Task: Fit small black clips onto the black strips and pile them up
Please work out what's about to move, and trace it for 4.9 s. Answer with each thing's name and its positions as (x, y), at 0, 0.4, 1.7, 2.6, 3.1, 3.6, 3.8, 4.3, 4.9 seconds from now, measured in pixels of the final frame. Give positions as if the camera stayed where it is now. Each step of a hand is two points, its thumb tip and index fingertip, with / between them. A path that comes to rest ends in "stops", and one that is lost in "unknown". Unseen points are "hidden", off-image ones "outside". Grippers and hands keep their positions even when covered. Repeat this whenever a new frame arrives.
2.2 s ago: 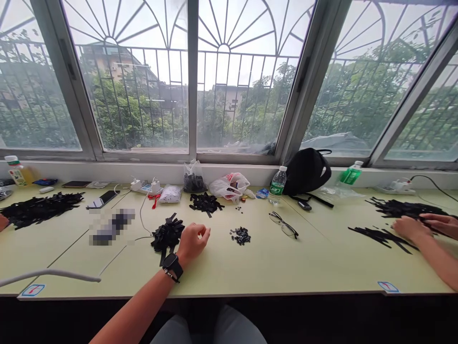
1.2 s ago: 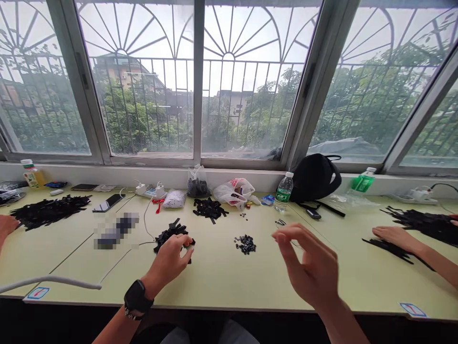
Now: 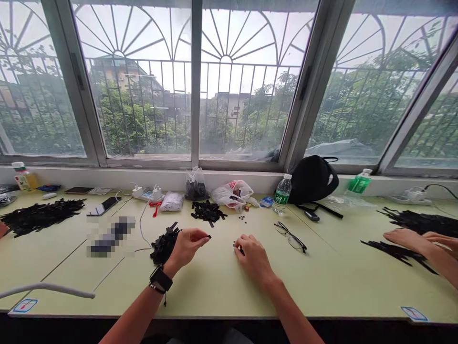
left hand: (211, 240)/(209, 241) (209, 235)/(207, 234) (207, 233)/(207, 228) (210, 239)/(211, 237) stops
right hand: (240, 248)/(237, 252) (239, 248)/(236, 251) (219, 236)/(218, 240) (238, 243)/(236, 245) (237, 250)/(234, 251) (233, 249)/(231, 250) (231, 249)/(230, 250) (230, 247)/(225, 249) (228, 238)/(223, 242)

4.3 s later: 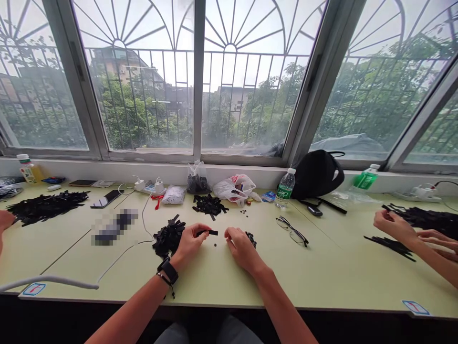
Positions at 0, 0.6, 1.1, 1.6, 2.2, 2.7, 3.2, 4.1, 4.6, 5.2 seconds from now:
black fabric strip: (211, 232) (214, 232) (211, 236) (212, 243) (212, 244) (211, 244) (211, 246) (215, 252) stops
small black clip: (227, 238) (228, 232) (219, 237) (217, 243) (217, 244) (217, 243) (217, 242) hidden hidden hidden
left hand: (210, 233)/(212, 231) (215, 233)/(212, 230) (213, 236)/(215, 235) (211, 244)/(217, 244) (212, 244)/(216, 246) (213, 245)/(218, 246) (215, 246)/(219, 247) (214, 248)/(218, 249) (216, 248)/(221, 244) (216, 251)/(224, 244)
right hand: (231, 239)/(227, 241) (229, 231)/(225, 235) (218, 236)/(222, 245) (222, 243)/(225, 248) (222, 242)/(226, 248) (221, 240)/(225, 244) (220, 239)/(216, 241) (223, 239)/(218, 240) (223, 239)/(220, 239) (222, 245)/(215, 245)

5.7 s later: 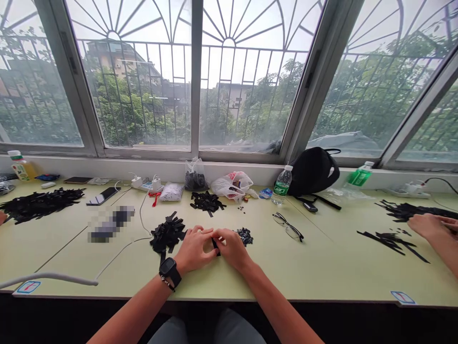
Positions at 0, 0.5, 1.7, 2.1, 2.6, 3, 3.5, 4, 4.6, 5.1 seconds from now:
black fabric strip: (216, 247) (216, 247) hidden hidden (213, 240) (214, 237) stops
left hand: (217, 250)/(222, 239) (216, 251)/(222, 239) (211, 250)/(220, 242) (211, 249)/(221, 240) (210, 244)/(218, 241) (211, 237)/(212, 243) (212, 240)/(217, 243) stops
right hand: (219, 240)/(211, 241) (219, 241)/(212, 244) (213, 243)/(212, 248) (213, 244)/(210, 248) (221, 244)/(214, 243) (221, 241)/(213, 238) (219, 241)/(215, 231) (219, 244)/(213, 242) stops

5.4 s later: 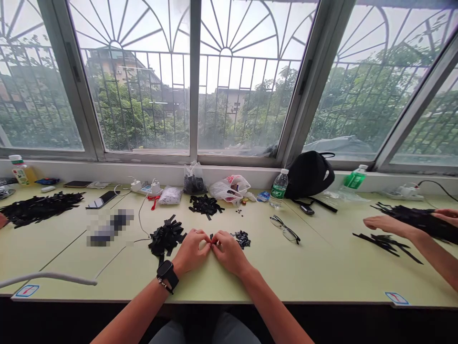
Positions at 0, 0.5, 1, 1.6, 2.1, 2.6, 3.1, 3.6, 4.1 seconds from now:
black fabric strip: hidden hidden hidden hidden hidden hidden (185, 237) (193, 241) (199, 240)
left hand: (209, 245)/(213, 248) (208, 244)/(212, 248) (208, 244)/(212, 247) (202, 242)/(206, 242) (190, 242)/(191, 230) (184, 237)/(190, 238) (186, 232)/(189, 234) (187, 236)/(193, 237) (190, 242)/(195, 245)
right hand: (216, 246)/(213, 247) (215, 245)/(213, 247) (216, 245)/(213, 246) (215, 245)/(208, 242) (210, 246)/(205, 236) (206, 235)/(205, 220) (203, 253)/(196, 243) (200, 252)/(197, 252) (205, 249)/(203, 252)

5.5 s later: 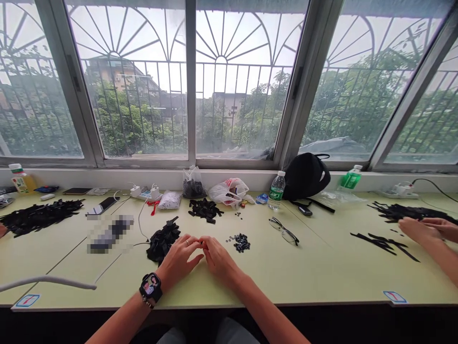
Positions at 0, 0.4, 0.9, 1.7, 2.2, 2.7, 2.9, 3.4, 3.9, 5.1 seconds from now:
black fabric strip: (201, 246) (203, 250) (196, 247) (193, 252) (198, 243) (200, 245) (201, 245) (200, 244) (201, 243) (209, 236)
small black clip: hidden hidden hidden hidden hidden hidden hidden (238, 248) (224, 249) (215, 236)
left hand: (201, 255)/(205, 251) (201, 252)/(202, 254) (199, 247)/(203, 246) (200, 253)/(197, 260) (199, 250)/(205, 249) (199, 250)/(202, 253) (198, 250)/(202, 255) (198, 249)/(204, 252) (197, 246)/(203, 250) (210, 235)/(210, 232)
right hand: (207, 250)/(199, 246) (209, 250)/(199, 240) (207, 247)/(204, 249) (203, 250)/(204, 255) (215, 256)/(216, 257) (244, 255)/(239, 246) (242, 255)/(237, 246) (243, 249)/(241, 252) (225, 252)/(223, 252) (217, 234)/(218, 240)

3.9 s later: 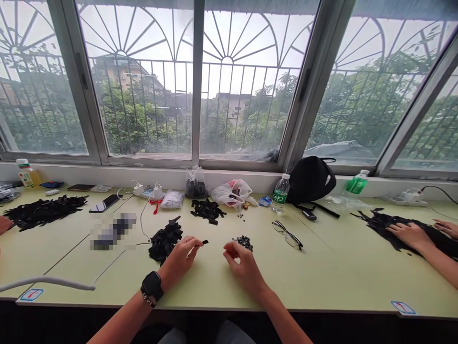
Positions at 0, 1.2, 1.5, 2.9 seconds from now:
black fabric strip: (203, 244) (211, 237) (212, 239) (213, 251)
small black clip: (225, 250) (216, 237) (216, 240) hidden
left hand: (199, 247)/(205, 251) (212, 236)/(212, 233) (212, 236)/(213, 234) (214, 251)/(218, 244)
right hand: (227, 254)/(224, 254) (219, 235)/(219, 242) (221, 238)/(220, 242) (234, 247)/(228, 246)

